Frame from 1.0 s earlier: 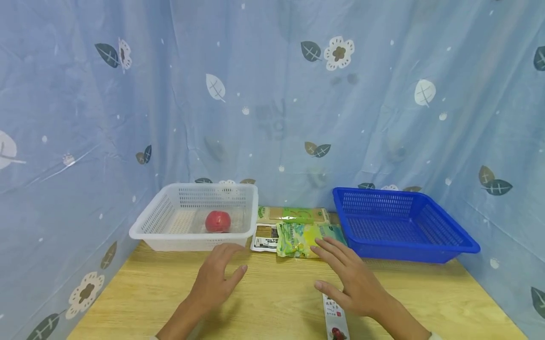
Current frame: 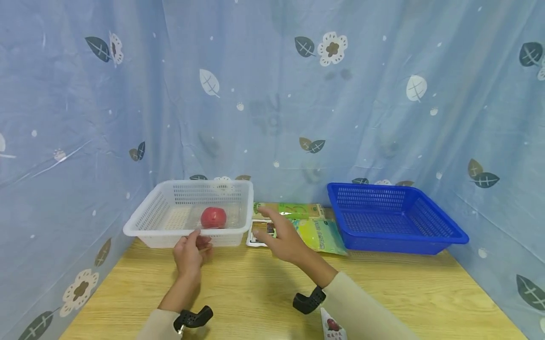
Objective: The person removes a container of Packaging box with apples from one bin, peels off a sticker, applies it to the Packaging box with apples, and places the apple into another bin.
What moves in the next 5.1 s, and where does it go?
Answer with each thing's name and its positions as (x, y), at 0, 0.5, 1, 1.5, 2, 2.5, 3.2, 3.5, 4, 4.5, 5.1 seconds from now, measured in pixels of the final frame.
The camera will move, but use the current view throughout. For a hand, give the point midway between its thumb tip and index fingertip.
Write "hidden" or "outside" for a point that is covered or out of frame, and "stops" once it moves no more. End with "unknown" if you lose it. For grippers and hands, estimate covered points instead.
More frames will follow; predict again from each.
clear plastic box with a red apple: (214, 218) (214, 218) (214, 218) (214, 218) (211, 217) (210, 217) (213, 215) (212, 208) (210, 200) (223, 196) (242, 195)
right hand: (256, 220) (239, 201) (230, 194) (229, 200) (227, 211) (229, 211) (230, 201) (232, 197) (233, 191) (249, 185) (273, 185)

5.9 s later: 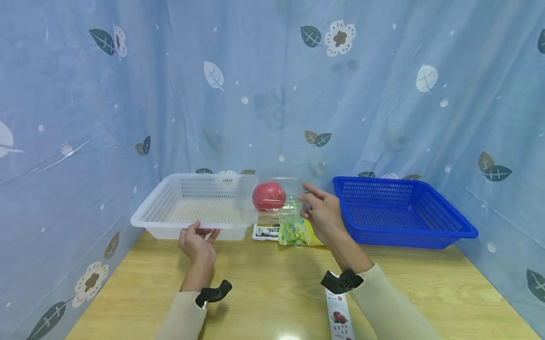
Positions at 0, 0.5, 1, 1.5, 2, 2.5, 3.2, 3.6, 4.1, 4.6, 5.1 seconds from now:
clear plastic box with a red apple: (269, 198) (278, 206) (284, 221) (291, 238) (292, 253) (292, 262) stops
left hand: (197, 225) (197, 225) (198, 225) (197, 225) (197, 225) (199, 225) (232, 234) (258, 245) (261, 251) stops
right hand: (304, 189) (314, 200) (320, 215) (328, 234) (327, 249) (326, 258) (337, 258) (338, 266) (333, 278) (333, 282) (333, 285)

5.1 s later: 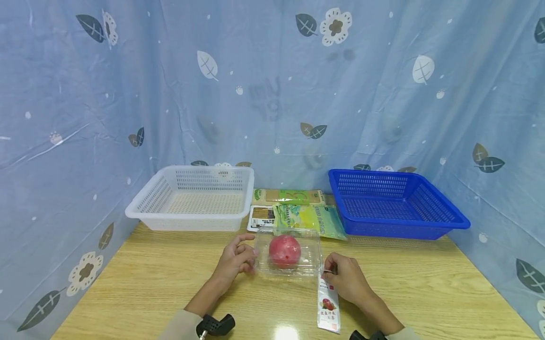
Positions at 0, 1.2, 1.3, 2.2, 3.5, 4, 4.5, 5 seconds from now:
white fruit label sticker: (326, 280) (326, 276) (326, 274) (313, 246) (290, 245) stops
right hand: (327, 276) (331, 274) (333, 273) (317, 237) (291, 237) (291, 240) (290, 240) (291, 235)

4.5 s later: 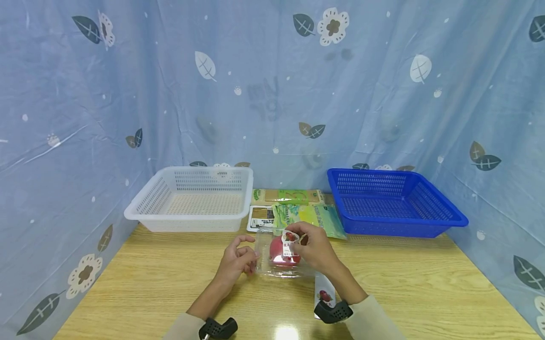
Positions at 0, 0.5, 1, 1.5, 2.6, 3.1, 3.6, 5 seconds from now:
clear plastic box with a red apple: (285, 254) (285, 254) (285, 254) (285, 254) (288, 252) (289, 252) (290, 252) (365, 190)
white fruit label sticker: (290, 243) (290, 243) (290, 244) (290, 243) (290, 242) (291, 242) (293, 240) (366, 177)
left hand: (257, 249) (257, 249) (258, 249) (258, 249) (257, 245) (262, 249) (264, 245) (337, 183)
right hand: (290, 240) (291, 235) (295, 232) (290, 233) (354, 208) unknown

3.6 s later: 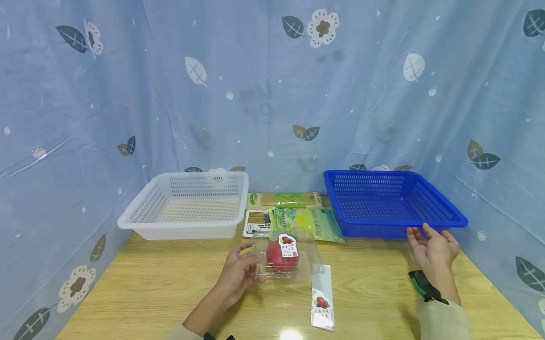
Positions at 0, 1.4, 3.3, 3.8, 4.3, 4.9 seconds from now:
clear plastic box with a red apple: (285, 258) (360, 192) (374, 206) stops
white fruit label sticker: (288, 246) (360, 179) (380, 201) (377, 199) stops
left hand: (259, 251) (331, 186) (366, 202) (362, 204) (360, 198) unknown

